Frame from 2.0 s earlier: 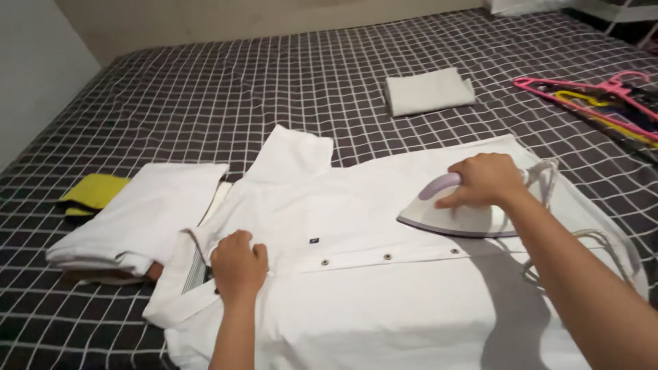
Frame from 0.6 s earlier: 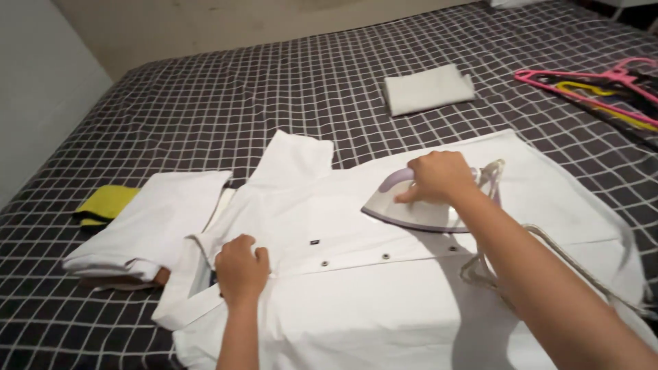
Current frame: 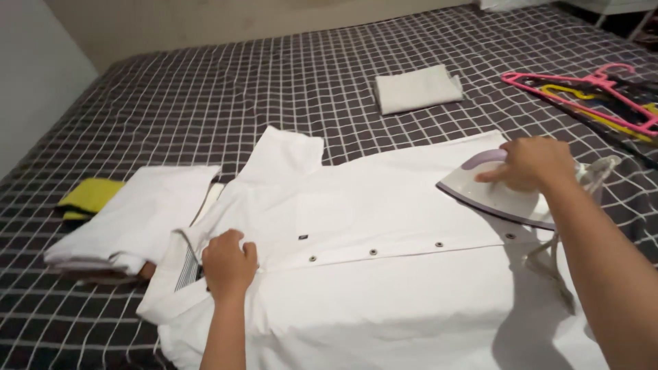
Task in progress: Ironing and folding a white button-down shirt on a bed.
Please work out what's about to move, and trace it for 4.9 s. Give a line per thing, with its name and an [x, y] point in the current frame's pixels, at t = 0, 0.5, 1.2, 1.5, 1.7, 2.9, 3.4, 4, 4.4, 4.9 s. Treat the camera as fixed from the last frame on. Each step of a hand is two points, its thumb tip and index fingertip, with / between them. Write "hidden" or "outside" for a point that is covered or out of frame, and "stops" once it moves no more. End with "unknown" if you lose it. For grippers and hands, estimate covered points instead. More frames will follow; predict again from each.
white and purple clothes iron: [511, 192] [461, 202] [369, 210] [366, 206] [364, 203] [362, 188] [353, 178] [375, 207] [364, 197] [335, 189]
left hand: [245, 243]/[240, 238] [242, 243]/[237, 239] [242, 242]/[237, 240] [241, 242]/[237, 240] [241, 243]/[236, 239] [300, 221]/[288, 206] [298, 219]/[293, 205] [296, 221]/[292, 210] stops
right hand: [475, 181]/[505, 158] [434, 206]/[450, 175] [332, 213]/[358, 193] [324, 201]/[350, 184] [327, 201]/[353, 182] [326, 176]/[354, 165] [316, 169]/[341, 156] [346, 207]/[368, 184] [328, 196]/[355, 179] [298, 178]/[323, 163]

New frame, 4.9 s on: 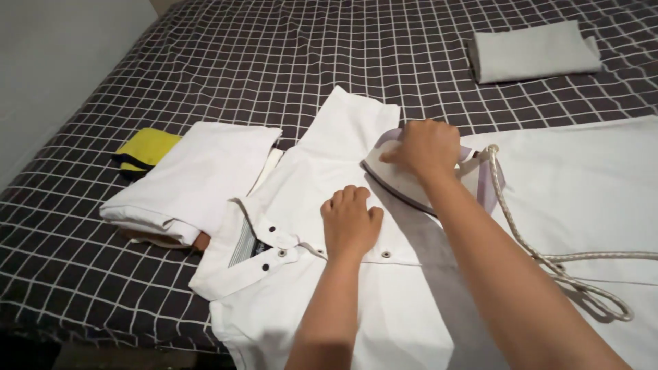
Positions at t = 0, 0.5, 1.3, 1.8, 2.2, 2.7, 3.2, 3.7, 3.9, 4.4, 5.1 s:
white and purple clothes iron: [426, 179] [459, 200] outside outside outside outside outside outside outside [620, 162] [546, 161]
left hand: [374, 209]/[367, 197] [372, 208]/[364, 197] [384, 204]/[375, 202] [552, 203]/[539, 172] [549, 203]/[538, 174] [535, 206]/[520, 177] [529, 202]/[508, 172] [475, 168]/[452, 144] [448, 160]/[430, 140] [427, 157]/[415, 153] [424, 159]/[421, 158]
right hand: [382, 160]/[415, 146] [413, 190]/[449, 174] outside outside outside outside [649, 183]/outside [606, 152]/outside [601, 139]/[652, 129] [567, 153]/[593, 112] [491, 154]/[524, 130]

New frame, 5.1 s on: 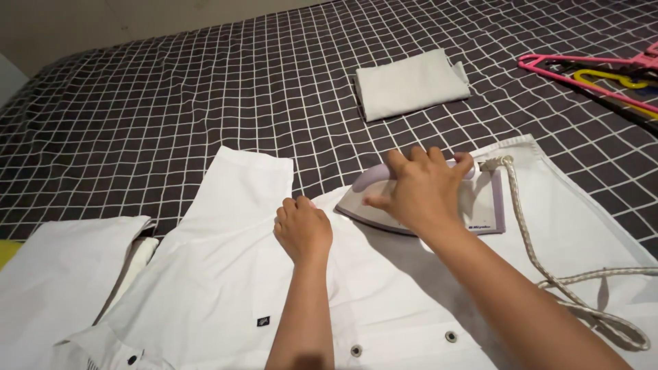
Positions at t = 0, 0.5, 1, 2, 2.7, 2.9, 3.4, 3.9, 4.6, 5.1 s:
white and purple clothes iron: [419, 201] [518, 178] [432, 190] [485, 190] [438, 269] [478, 253] [581, 249] [430, 272] [365, 217] [374, 274]
left hand: [313, 208]/[310, 208] [315, 209]/[308, 203] [316, 208]/[307, 201] [318, 209]/[308, 200] [324, 224]/[308, 206] [320, 240]/[304, 219] [283, 282]/[262, 259] [280, 277]/[258, 255] [280, 269]/[256, 250] [276, 273]/[260, 252]
right hand: [367, 202]/[392, 171] [468, 169]/[500, 127] [382, 199]/[402, 162] [435, 197]/[450, 152] [392, 276]/[417, 237] [431, 260]/[456, 219] [526, 240]/[559, 194] [374, 277]/[407, 240] [313, 203]/[344, 182] [325, 277]/[353, 238]

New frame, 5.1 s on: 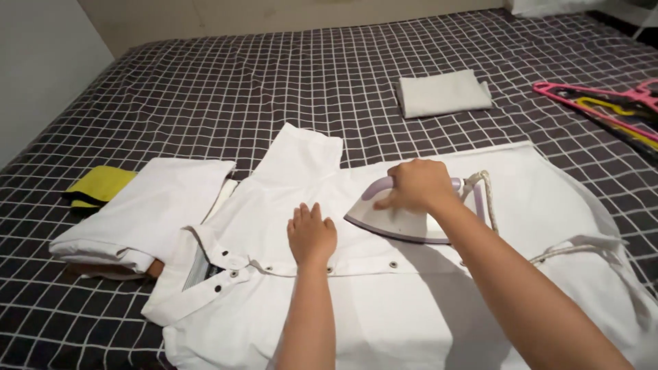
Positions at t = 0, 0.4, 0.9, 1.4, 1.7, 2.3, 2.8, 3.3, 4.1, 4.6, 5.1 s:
white and purple clothes iron: [411, 214] [472, 208] [563, 205] [508, 217] [438, 225] [346, 221] [343, 220] [310, 238] [283, 224] [284, 226] [283, 202]
left hand: [327, 220]/[314, 205] [320, 220]/[300, 206] [275, 226]/[256, 210] [270, 225]/[251, 210] [270, 225]/[250, 209] [258, 225]/[250, 209] [252, 225]/[251, 211] [221, 242]/[216, 223] [219, 239]/[215, 219] [219, 241]/[219, 223] [223, 239]/[226, 229]
right hand: [375, 211]/[397, 188] [429, 192]/[462, 176] [523, 182]/[565, 169] [469, 213]/[489, 184] [401, 227]/[424, 199] [305, 217]/[333, 194] [304, 221]/[328, 192] [273, 243]/[299, 214] [248, 224]/[272, 200] [247, 226]/[271, 200] [248, 195]/[271, 176]

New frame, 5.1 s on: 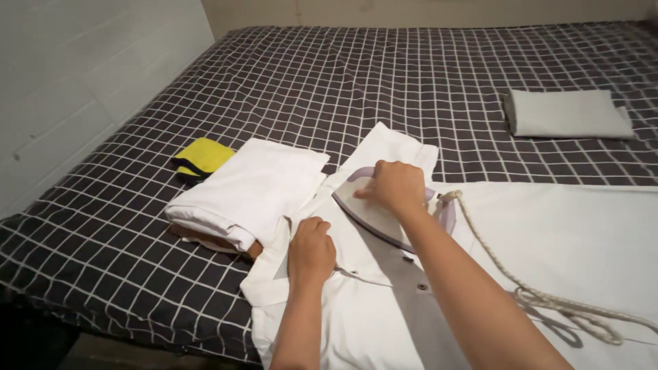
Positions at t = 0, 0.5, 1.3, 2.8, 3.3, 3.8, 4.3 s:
white and purple clothes iron: [390, 211] [401, 244] [399, 217] outside [646, 280] [476, 254] [537, 258]
right hand: [357, 197]/[381, 181] [374, 243]/[395, 218] [367, 204]/[389, 186] outside [609, 278]/[630, 252] [441, 255]/[459, 227] [502, 257]/[515, 221]

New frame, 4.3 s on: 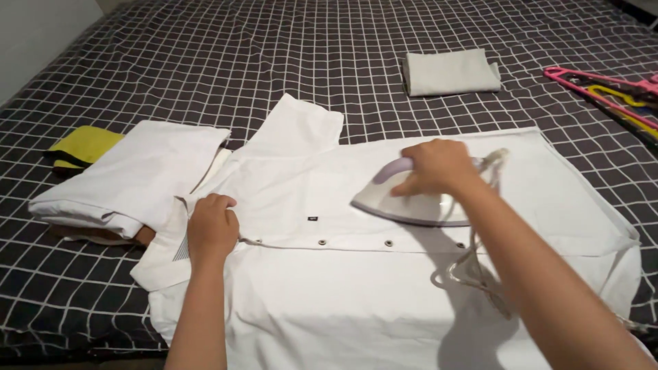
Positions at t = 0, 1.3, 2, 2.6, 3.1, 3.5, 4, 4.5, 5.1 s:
white and purple clothes iron: [422, 195] [432, 195] [364, 190] [568, 188] [530, 202] [473, 180] [468, 155] [493, 191] [560, 158]
left hand: [226, 212]/[231, 206] [231, 213]/[234, 208] [230, 210]/[233, 206] [230, 211]/[232, 207] [291, 186]/[277, 181] [396, 181]/[382, 160] stops
right hand: [393, 199]/[404, 165] [400, 196]/[418, 172] [332, 188]/[349, 168] [526, 169]/[565, 151] [501, 202]/[515, 174] [436, 168]/[465, 151] [434, 142]/[458, 131] [462, 184]/[489, 168] [520, 130]/[558, 120]

